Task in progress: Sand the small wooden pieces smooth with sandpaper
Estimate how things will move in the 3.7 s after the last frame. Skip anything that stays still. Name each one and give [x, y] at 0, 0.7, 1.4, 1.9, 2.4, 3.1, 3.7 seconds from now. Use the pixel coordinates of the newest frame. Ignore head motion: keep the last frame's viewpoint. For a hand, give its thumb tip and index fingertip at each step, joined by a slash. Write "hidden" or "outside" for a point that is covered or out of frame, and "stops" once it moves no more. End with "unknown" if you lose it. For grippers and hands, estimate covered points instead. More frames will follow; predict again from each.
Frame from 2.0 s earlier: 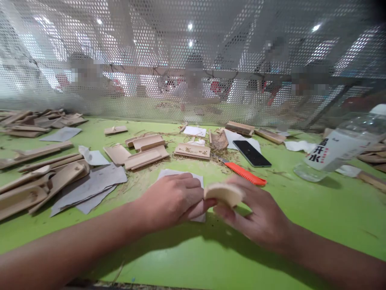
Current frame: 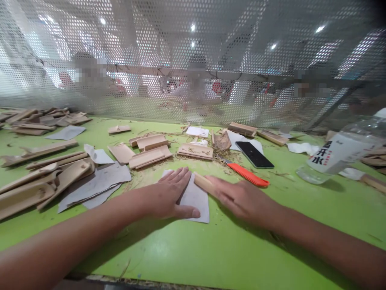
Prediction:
curved bamboo piece: [212, 188] [218, 186] [214, 191] [232, 176] [235, 180] [216, 212] [230, 164]
left hand: [203, 218]/[191, 173] [195, 226]/[195, 177] [200, 220]/[197, 178] [204, 216]/[198, 176] [199, 218]/[197, 179] [205, 223]/[196, 175] [191, 185]/[185, 172]
right hand: [215, 197]/[201, 183] [223, 187]/[210, 176] [221, 199]/[207, 188] [233, 174]/[229, 183] [235, 179]/[242, 195] [223, 210]/[202, 195] [236, 169]/[228, 155]

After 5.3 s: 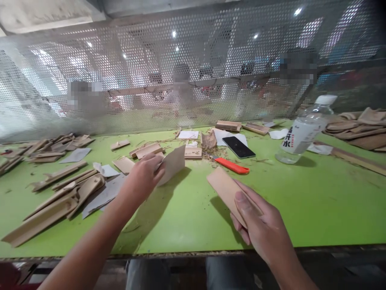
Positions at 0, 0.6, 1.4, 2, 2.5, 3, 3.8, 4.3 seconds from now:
curved bamboo piece: [230, 193] [222, 199] [203, 206] [209, 212] [213, 213] [218, 215] [214, 179] [205, 172]
grey sandpaper sheet: [172, 165] [178, 162] [176, 180] [196, 181] [212, 183] [205, 186] [189, 189] [186, 185]
left hand: [164, 162]/[164, 169] [170, 183]/[168, 199] [177, 191]/[183, 188] unknown
right hand: [233, 190]/[227, 183] [218, 202]/[210, 201] [198, 209]/[200, 226] [200, 210]/[194, 212] [202, 216]/[193, 214] [207, 202]/[205, 212] [214, 185]/[207, 169] [208, 168]/[209, 174]

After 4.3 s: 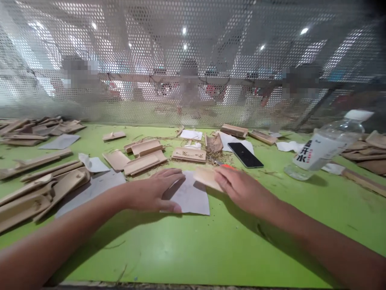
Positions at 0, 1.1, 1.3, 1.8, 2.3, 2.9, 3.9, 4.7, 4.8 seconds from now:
curved bamboo piece: [211, 180] [210, 188] [207, 189] [203, 191] [207, 186] [206, 187] [206, 191] [207, 204] [206, 187]
grey sandpaper sheet: [188, 193] [185, 191] [184, 193] [182, 194] [183, 196] [182, 197] [181, 198] stops
left hand: [183, 215]/[186, 176] [190, 206]/[192, 178] [193, 210]/[193, 178] [191, 213]/[189, 177] [192, 217]/[190, 178] [191, 220]/[191, 179] [186, 215]/[189, 183] [194, 227]/[191, 181] unknown
right hand: [216, 175]/[215, 182] [207, 190]/[205, 177] [206, 196]/[200, 177] [201, 201]/[197, 183] [205, 199]/[201, 184] [204, 200]/[200, 186] [205, 193]/[199, 177] [205, 203]/[197, 189] [205, 201]/[198, 189]

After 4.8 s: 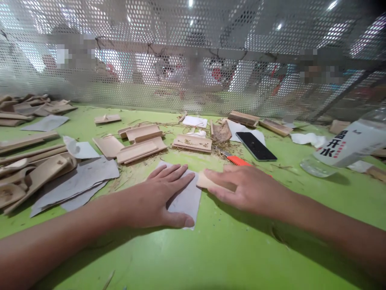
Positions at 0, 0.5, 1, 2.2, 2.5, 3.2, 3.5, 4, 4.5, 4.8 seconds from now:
curved bamboo piece: [211, 182] [210, 183] [205, 185] [209, 208] [216, 179] [213, 211] [213, 198] [209, 204] [212, 202] [212, 190]
right hand: [209, 199]/[201, 183] [206, 198]/[199, 185] [199, 198]/[192, 189] [210, 202]/[199, 183] [217, 186]/[207, 170] [214, 211]/[201, 189] [213, 205]/[204, 187] [211, 204]/[201, 193] [213, 208]/[199, 186] [210, 214]/[199, 191]

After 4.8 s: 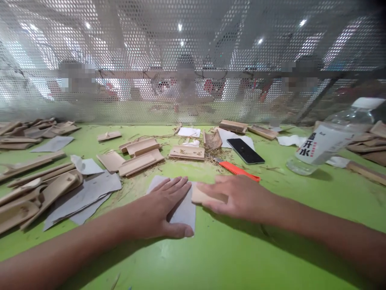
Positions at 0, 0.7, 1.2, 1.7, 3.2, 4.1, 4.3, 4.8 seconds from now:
curved bamboo piece: [206, 194] [220, 181] [229, 200] [228, 202] [195, 201] [196, 188] [203, 172] [211, 197]
left hand: [196, 239]/[192, 184] [197, 241]/[192, 185] [196, 241]/[193, 185] [197, 241]/[194, 185] [196, 228]/[187, 180] [196, 232]/[186, 180] [197, 233]/[186, 178] [195, 234]/[190, 181]
right hand: [204, 216]/[195, 196] [212, 171]/[210, 191] [214, 178]/[211, 220] [213, 180]/[211, 224] [195, 206]/[194, 188] [195, 196]/[197, 184] [202, 178]/[197, 170] [207, 181]/[185, 207]

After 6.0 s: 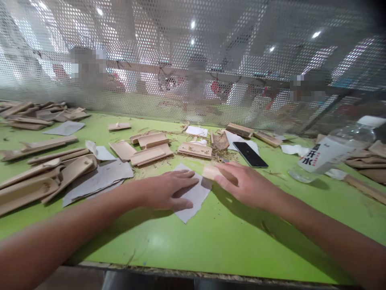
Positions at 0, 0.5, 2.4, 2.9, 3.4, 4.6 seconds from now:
curved bamboo piece: [216, 174] [212, 187] [198, 195] [194, 194] [195, 195] [229, 180]
grey sandpaper sheet: [189, 192] [184, 186] stops
left hand: [194, 203]/[199, 175] [197, 211]/[198, 175] [197, 217]/[192, 165] stops
right hand: [215, 176]/[213, 167] [210, 196]/[206, 182] [195, 189]/[195, 189] [192, 191]/[192, 183] [193, 193]/[192, 188] [228, 161]/[200, 179]

